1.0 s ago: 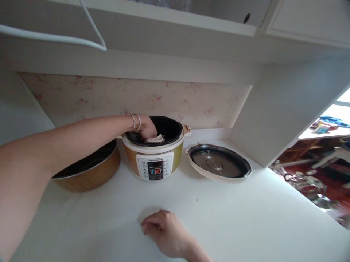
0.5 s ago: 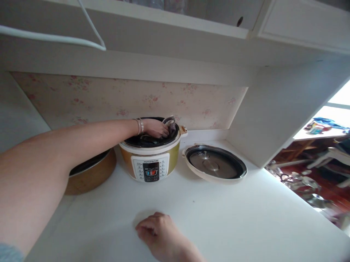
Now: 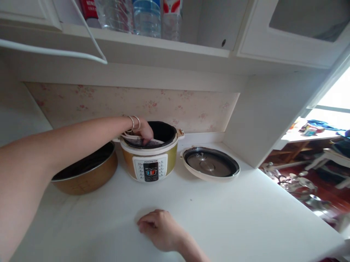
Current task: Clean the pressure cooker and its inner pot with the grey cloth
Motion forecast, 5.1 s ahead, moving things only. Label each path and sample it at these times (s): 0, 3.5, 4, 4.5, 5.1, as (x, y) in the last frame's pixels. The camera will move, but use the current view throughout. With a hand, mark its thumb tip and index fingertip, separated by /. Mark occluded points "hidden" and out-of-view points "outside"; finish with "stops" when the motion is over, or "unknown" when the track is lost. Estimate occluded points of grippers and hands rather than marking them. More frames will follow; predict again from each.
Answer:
grey patterned cloth: (148, 143) (216, 216) stops
gold and black inner pot: (86, 171) (112, 104) (145, 125) (147, 134) (148, 133)
right hand: (146, 228)/(149, 236) (143, 99)/(148, 90) (170, 120)/(171, 115) (170, 136)/(168, 131) (207, 191)/(211, 197)

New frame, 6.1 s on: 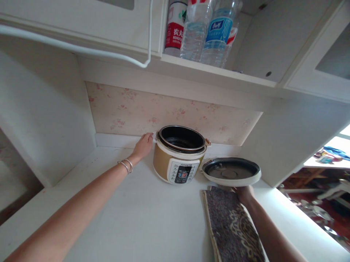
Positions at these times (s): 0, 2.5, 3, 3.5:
grey patterned cloth: (232, 224) (232, 224) (232, 224) (223, 225)

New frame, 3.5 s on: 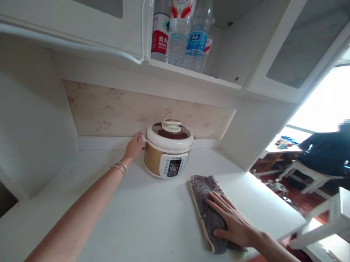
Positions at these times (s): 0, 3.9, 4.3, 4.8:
grey patterned cloth: (211, 210) (169, 121) (167, 111) (177, 117)
left hand: (141, 137)/(143, 134) (173, 125)/(172, 116) (168, 104)/(165, 103) (177, 115)/(175, 118)
right hand: (218, 236)/(208, 201) (182, 167)/(177, 168) (189, 179)/(186, 179) (187, 184)/(182, 184)

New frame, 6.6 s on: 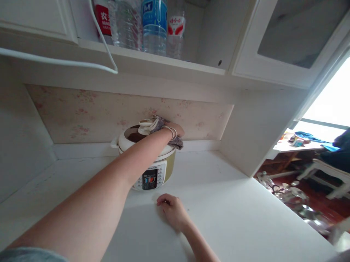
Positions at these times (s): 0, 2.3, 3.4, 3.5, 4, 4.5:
grey patterned cloth: (167, 131) (145, 185) (155, 170) (161, 166) (160, 174) (158, 182)
left hand: (182, 135)/(182, 134) (134, 179)/(143, 172) (166, 190)/(167, 188) (172, 188)/(176, 189) unknown
right hand: (164, 205)/(157, 205) (158, 218)/(151, 226) stops

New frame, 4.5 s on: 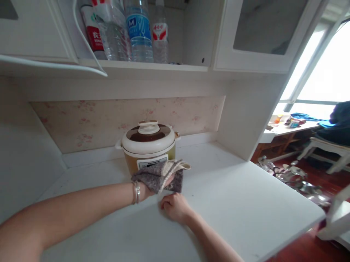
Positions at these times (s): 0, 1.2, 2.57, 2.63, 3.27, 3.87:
grey patterned cloth: (163, 175) (150, 168) (227, 206) stops
white and brown cooker lid: (148, 136) (148, 136) (148, 136) (148, 136) (148, 136) (179, 133)
gold and white pressure cooker: (149, 160) (149, 160) (149, 160) (149, 160) (150, 164) (178, 159)
left hand: (170, 180)/(176, 173) (142, 179)/(150, 171) (173, 182)/(177, 178) (152, 180)/(156, 178) (127, 159)/(126, 152) (165, 157)/(161, 149)

